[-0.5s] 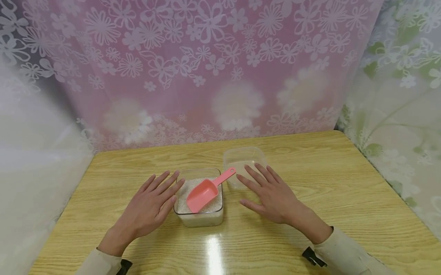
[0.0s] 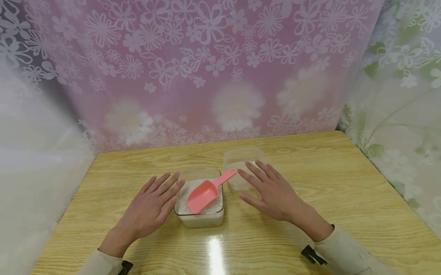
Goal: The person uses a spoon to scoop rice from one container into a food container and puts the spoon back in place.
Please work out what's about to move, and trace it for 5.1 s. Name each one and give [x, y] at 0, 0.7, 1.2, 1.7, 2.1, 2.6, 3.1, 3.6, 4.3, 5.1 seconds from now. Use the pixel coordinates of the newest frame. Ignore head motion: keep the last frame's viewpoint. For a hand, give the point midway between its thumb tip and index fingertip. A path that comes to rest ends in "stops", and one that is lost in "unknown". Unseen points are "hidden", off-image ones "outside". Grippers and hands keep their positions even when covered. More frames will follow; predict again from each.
right hand: [244, 182] [236, 169] [234, 165] [233, 163] [234, 163] [235, 167] [234, 169] [232, 172] [230, 173] [235, 168]

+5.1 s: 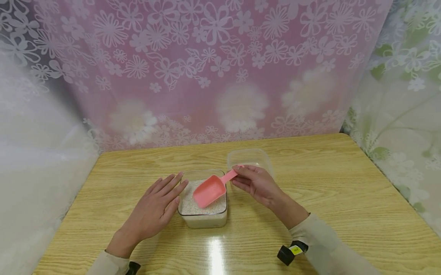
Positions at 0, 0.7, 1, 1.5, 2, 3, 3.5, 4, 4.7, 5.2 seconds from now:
pink plastic scoop: [213, 189] [217, 176] [217, 176] [216, 185] [216, 189] [214, 186] [215, 183] [217, 180] [223, 171] [228, 166]
right hand: [239, 169] [236, 153] [233, 155] [234, 164] [236, 170] [239, 167] [241, 164] [243, 161] [249, 153] [255, 150]

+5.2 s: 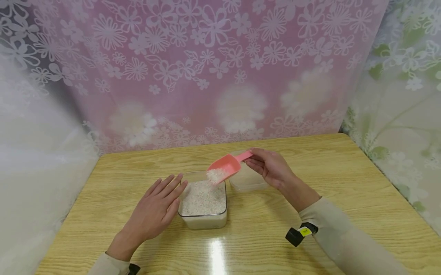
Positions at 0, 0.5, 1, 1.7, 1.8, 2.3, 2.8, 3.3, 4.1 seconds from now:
pink plastic scoop: [227, 167] [241, 159] [252, 159] [255, 164] [255, 165] [252, 168] [252, 168] stops
right hand: [254, 150] [267, 146] [277, 149] [280, 153] [279, 154] [277, 154] [274, 155] stops

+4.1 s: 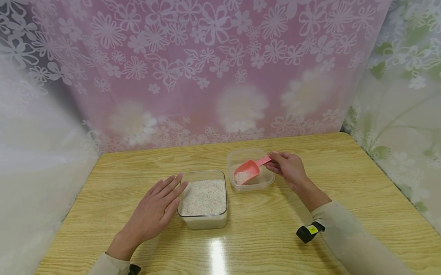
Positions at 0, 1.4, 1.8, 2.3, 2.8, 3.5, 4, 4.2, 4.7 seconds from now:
pink plastic scoop: [250, 170] [250, 170] [250, 170] [250, 171] [252, 169] [255, 162] [248, 160] [241, 164] [228, 174]
right hand: [273, 154] [271, 154] [271, 153] [270, 152] [273, 152] [282, 148] [278, 145] [271, 147] [255, 155]

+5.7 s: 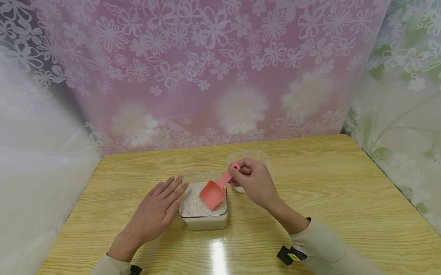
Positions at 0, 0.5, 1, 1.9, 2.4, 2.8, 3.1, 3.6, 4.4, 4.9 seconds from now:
pink plastic scoop: [216, 191] [214, 195] [213, 197] [214, 194] [214, 188] [218, 184] [220, 179] [233, 166] [249, 159] [251, 160]
right hand: [235, 170] [235, 174] [235, 177] [241, 176] [242, 171] [245, 167] [249, 163] [262, 154] [275, 151] [277, 153]

